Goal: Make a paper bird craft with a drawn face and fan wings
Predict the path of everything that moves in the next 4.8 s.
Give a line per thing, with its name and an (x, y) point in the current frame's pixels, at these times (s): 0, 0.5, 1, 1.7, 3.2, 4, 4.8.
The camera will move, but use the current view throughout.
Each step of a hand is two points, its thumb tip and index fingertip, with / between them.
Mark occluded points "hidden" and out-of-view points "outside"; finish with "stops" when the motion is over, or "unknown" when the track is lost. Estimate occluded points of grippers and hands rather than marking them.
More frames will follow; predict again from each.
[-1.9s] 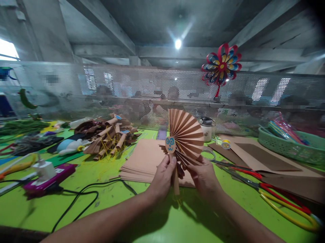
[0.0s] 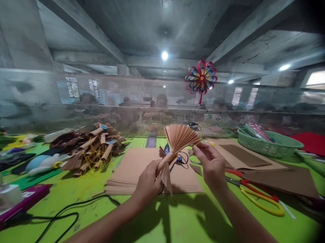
brown paper bird with fan wings and blue face: (174, 150) (180, 152) (176, 149) (170, 150) (170, 146) (182, 164) (183, 165)
left hand: (163, 172)/(166, 163) (169, 171)/(170, 173) (167, 167)/(166, 172) (164, 164)/(162, 170) (167, 165)/(167, 169) (178, 178)/(178, 185) (179, 185)/(184, 185)
right hand: (195, 148)/(195, 145) (205, 144)/(204, 144) (197, 153)/(201, 153) (176, 163)/(178, 159) (200, 150)/(193, 146) (186, 155)/(187, 161) (186, 155)/(186, 151)

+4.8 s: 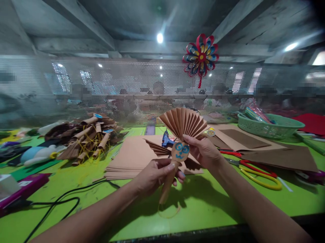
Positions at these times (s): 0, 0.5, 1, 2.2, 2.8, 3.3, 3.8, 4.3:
brown paper bird with fan wings and blue face: (180, 147) (182, 148) (183, 149) (178, 149) (174, 143) (166, 137) (167, 140) (154, 131)
left hand: (177, 167)/(182, 167) (174, 164)/(183, 170) (176, 166)/(181, 168) (178, 167)/(181, 170) (172, 159)/(175, 164) (165, 150)/(168, 155) (164, 151)/(167, 157) (160, 146)/(161, 148)
right hand: (184, 137)/(183, 133) (186, 138)/(184, 136) (187, 138)/(185, 134) (181, 139)/(180, 137) (195, 127)/(196, 130) (182, 137)/(181, 136) (197, 126)/(198, 127) (173, 159)/(167, 149)

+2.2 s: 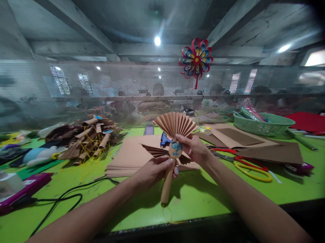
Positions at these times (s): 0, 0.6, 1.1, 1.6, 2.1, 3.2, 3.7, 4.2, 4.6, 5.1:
brown paper bird with fan wings and blue face: (175, 145) (171, 141) (164, 135) (165, 138) (152, 130) (149, 129) (150, 129) (149, 129) (142, 128) (145, 130)
left hand: (174, 161)/(178, 165) (169, 154)/(172, 160) (162, 147)/(165, 152) (162, 148)/(165, 154) (158, 143)/(159, 145) (159, 140)/(160, 142) (160, 140)/(159, 144) (158, 140)/(157, 144) (151, 137)/(152, 140) (153, 139)/(155, 143)
right hand: (177, 136)/(176, 134) (190, 125)/(191, 128) (178, 135)/(177, 134) (193, 124)/(194, 126) (170, 155)/(165, 146) (159, 167)/(156, 156) (152, 174)/(157, 175) (151, 180)/(157, 186) (155, 177)/(163, 179) (154, 181)/(160, 188)

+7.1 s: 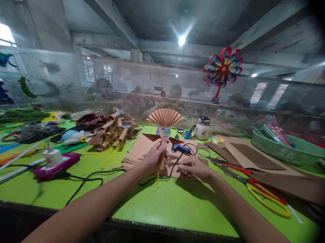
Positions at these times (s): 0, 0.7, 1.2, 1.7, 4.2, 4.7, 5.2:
brown paper bird with fan wings and blue face: (165, 132) (169, 131) (173, 133) (174, 134) (137, 109) (143, 119) (135, 118)
left hand: (167, 144)/(170, 145) (170, 148)/(172, 151) (172, 150)/(173, 154) (172, 151)/(174, 155) (137, 118)/(133, 116) (144, 125)/(141, 122) (142, 125)/(139, 121)
right hand: (177, 167)/(178, 175) (184, 152)/(186, 160) (198, 141)/(196, 151) (192, 144)/(190, 154) (177, 161)/(178, 170) (176, 163)/(179, 172) (176, 164)/(179, 172)

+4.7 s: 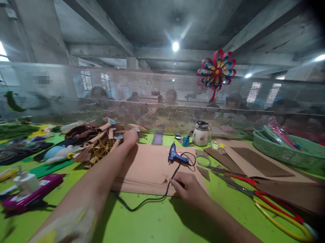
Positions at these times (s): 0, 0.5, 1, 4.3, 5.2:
brown paper bird with fan wings and blue face: (136, 130) (127, 129) (128, 132) stops
large tan paper sheet: (261, 164) (261, 164) (261, 164) (260, 150) (203, 185)
left hand: (139, 135)/(136, 132) (136, 135)/(133, 131) (156, 144)/(154, 139) (177, 172)/(176, 171) (162, 164)/(164, 159)
right hand: (172, 181)/(176, 191) (172, 181)/(176, 192) (176, 174)/(176, 182) outside (268, 173)/(264, 164)

